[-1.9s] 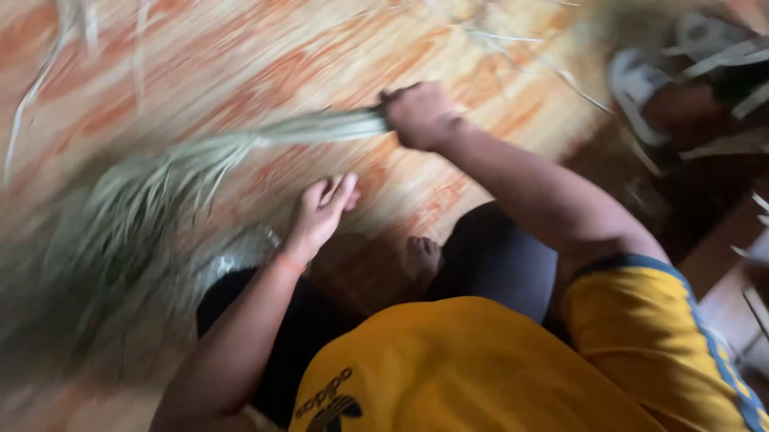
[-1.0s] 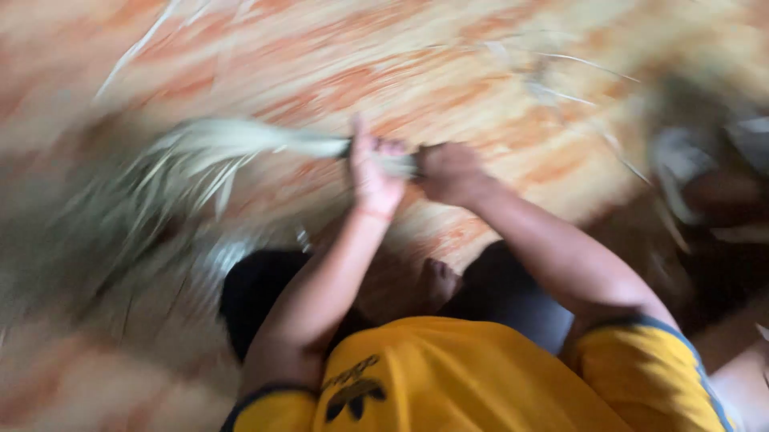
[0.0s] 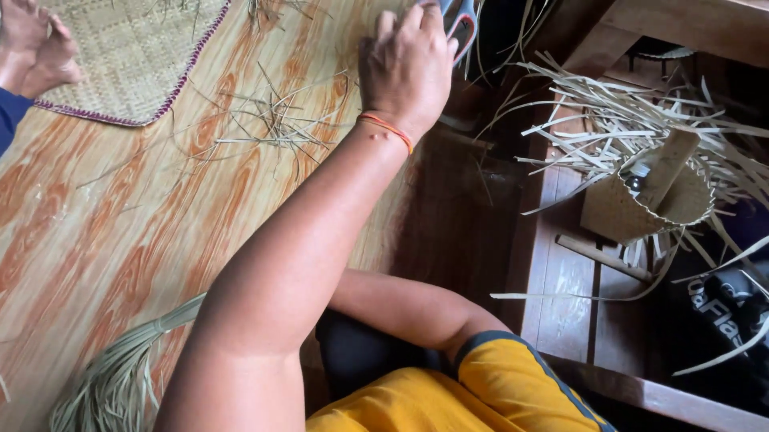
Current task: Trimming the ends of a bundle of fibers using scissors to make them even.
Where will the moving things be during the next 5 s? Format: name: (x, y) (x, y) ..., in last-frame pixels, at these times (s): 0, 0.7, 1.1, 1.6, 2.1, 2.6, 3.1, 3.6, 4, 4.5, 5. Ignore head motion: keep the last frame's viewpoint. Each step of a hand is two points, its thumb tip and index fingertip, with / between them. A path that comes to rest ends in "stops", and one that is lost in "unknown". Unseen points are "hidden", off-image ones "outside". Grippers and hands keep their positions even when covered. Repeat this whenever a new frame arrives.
tied bundle of pale green fibers: (126, 354) (124, 314) (136, 310) (151, 301) (113, 349) (109, 361) (96, 367) (97, 365) (100, 367) (112, 348) (112, 349)
dark-handled scissors: (459, 20) (215, 218) (233, 362) (282, 367) (266, 359) (275, 352) (259, 337) (267, 322) (271, 319) (266, 328) (278, 329)
left hand: (450, 40)/(434, 9) (264, 230)/(223, 241) (234, 401)/(228, 416) (287, 407)/(285, 404) (283, 399)/(277, 391) (289, 382)/(286, 378) (283, 361)/(278, 367) (285, 352)/(280, 359) (288, 346)/(278, 357) (281, 357)/(276, 372) (291, 360)/(289, 358)
right hand: (316, 237)/(320, 233) (318, 264)/(323, 236) (317, 250)/(314, 244) (320, 243)/(321, 240) (296, 287)/(292, 266) (270, 262)/(275, 261) (280, 290)/(282, 281) (283, 296)/(284, 290) (285, 299)/(284, 294) (288, 280)/(289, 269) (281, 283)/(291, 274)

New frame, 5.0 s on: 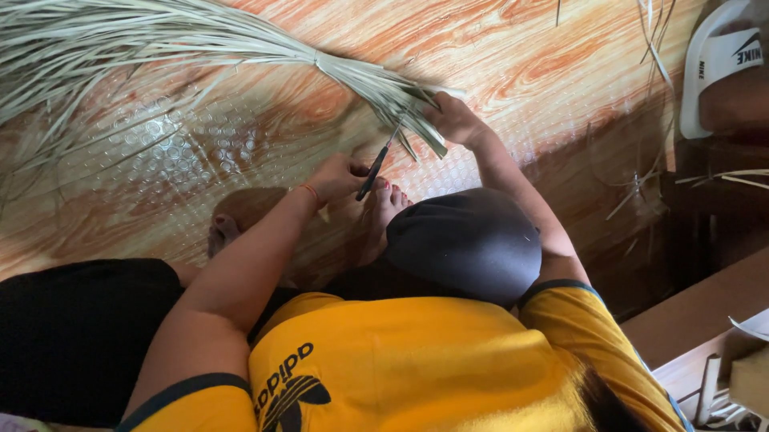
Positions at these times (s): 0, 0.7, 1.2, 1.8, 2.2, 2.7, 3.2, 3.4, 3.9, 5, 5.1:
dark-handled scissors: (386, 148) (380, 145) (370, 151) (376, 158) (375, 156) (375, 157) (372, 160) (373, 162) (387, 144) stops
left hand: (379, 181)/(373, 180) (374, 183)/(369, 180) (363, 184)/(358, 183) (365, 189)/(361, 190) (368, 191)/(361, 189) (370, 191)/(363, 184) (360, 199)/(359, 187) (362, 200)/(357, 189) (380, 185)/(377, 176) stops
right hand: (420, 110)/(426, 111) (429, 98)/(435, 96) (419, 128)/(426, 118) (416, 112)/(421, 126) (411, 130)/(421, 123) (416, 113)/(405, 122) (418, 114)/(414, 126) (418, 117)/(414, 129) (412, 124)/(412, 136) stops

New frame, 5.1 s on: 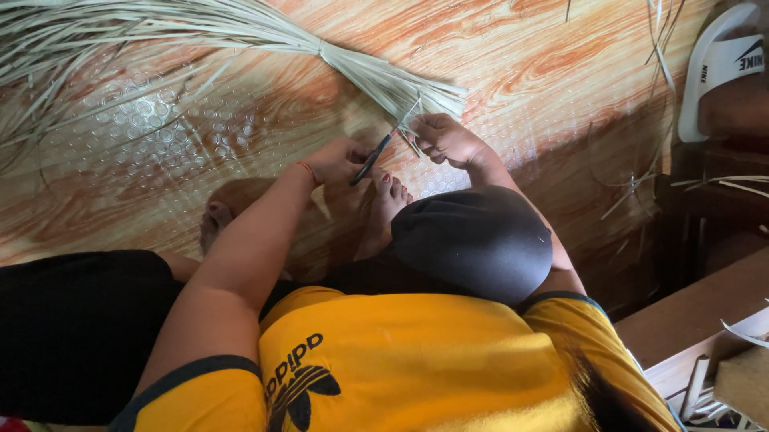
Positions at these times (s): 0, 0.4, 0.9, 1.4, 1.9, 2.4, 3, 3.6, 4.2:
left hand: (377, 176)/(373, 171) (378, 174)/(371, 174) (377, 173)/(374, 173) (377, 168)/(369, 169) (379, 166)/(368, 168) (377, 170)/(368, 171) (373, 162)/(370, 152) (378, 165)/(370, 138) (384, 171)/(370, 155)
right hand: (411, 120)/(419, 132) (411, 120)/(420, 131) (409, 118)/(417, 132) (411, 115)/(416, 132) (415, 114)/(414, 131) (415, 119)/(417, 135) (413, 117)/(414, 134) (409, 119)/(411, 138) (431, 108)/(420, 127)

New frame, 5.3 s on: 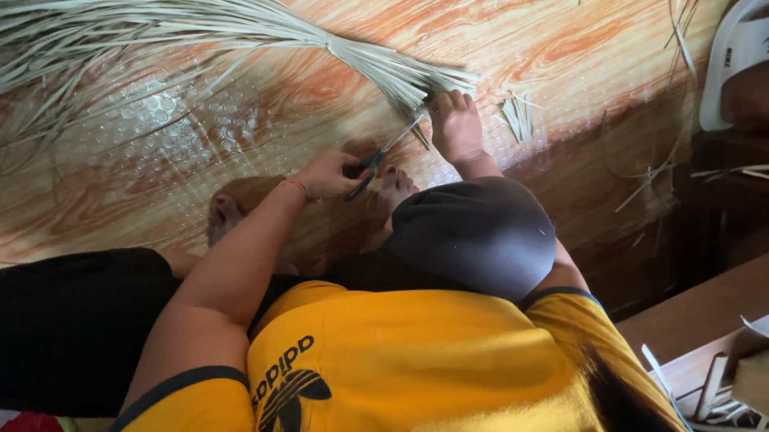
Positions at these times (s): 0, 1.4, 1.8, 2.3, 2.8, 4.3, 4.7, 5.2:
dark-handled scissors: (381, 154) (393, 140) (394, 140) (373, 144) (369, 160) (395, 136) stops
left hand: (373, 183)/(363, 183) (382, 172)/(371, 176) (380, 173)/(373, 173) (364, 175)/(357, 176) (360, 191)/(349, 183) (380, 169)/(375, 169) stops
right hand: (429, 106)/(434, 108) (419, 112)/(414, 118) (428, 122)/(421, 127) (459, 118)/(464, 107) (424, 126)/(422, 121) (418, 116)/(416, 126) stops

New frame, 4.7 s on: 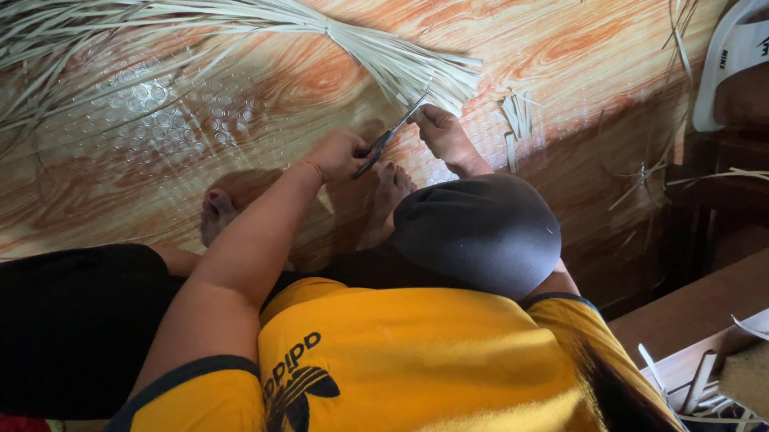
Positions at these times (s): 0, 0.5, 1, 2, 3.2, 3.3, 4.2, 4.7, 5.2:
dark-handled scissors: (389, 133) (393, 130) (377, 147) (379, 147) (380, 144) (382, 143) (396, 128) stops
left hand: (372, 165)/(365, 165) (373, 160)/(368, 161) (363, 181)/(353, 175) (363, 176)/(359, 169) (369, 171)/(360, 172) (372, 170)/(361, 172) (389, 161)/(380, 163) (384, 159)/(376, 161) (384, 158)/(374, 159)
right hand: (418, 113)/(412, 123) (415, 115)/(407, 123) (460, 133)/(472, 121) (432, 93)/(431, 94) (429, 94)/(428, 97) (427, 99)/(428, 101) (423, 102)/(418, 112) stops

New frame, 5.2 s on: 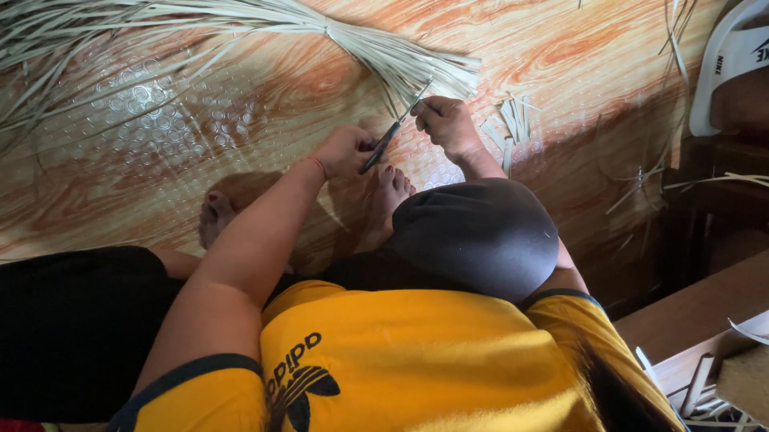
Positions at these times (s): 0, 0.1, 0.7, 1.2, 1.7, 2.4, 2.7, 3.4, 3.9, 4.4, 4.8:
dark-handled scissors: (396, 125) (396, 125) (394, 125) (372, 120) (373, 141) (382, 139) (392, 130) (394, 127) (393, 124) (397, 129) (382, 140)
left hand: (382, 158)/(372, 159) (382, 159)/(371, 159) (379, 156)/(375, 152) (366, 153)/(360, 153) (361, 171)/(353, 167) (375, 169)/(366, 172) (379, 160)/(369, 165) (377, 159)/(369, 163) (380, 156)/(369, 159) (379, 158)/(366, 157) (366, 167)/(362, 169)
right hand: (420, 104)/(414, 112) (420, 103)/(414, 112) (432, 106)/(422, 112) (476, 97)/(481, 95) (418, 108)/(429, 96) (425, 103)/(416, 118) (424, 104)/(415, 116) (417, 105)/(411, 115) (416, 107)/(409, 118) (425, 121)/(418, 127) (452, 86)/(455, 77)

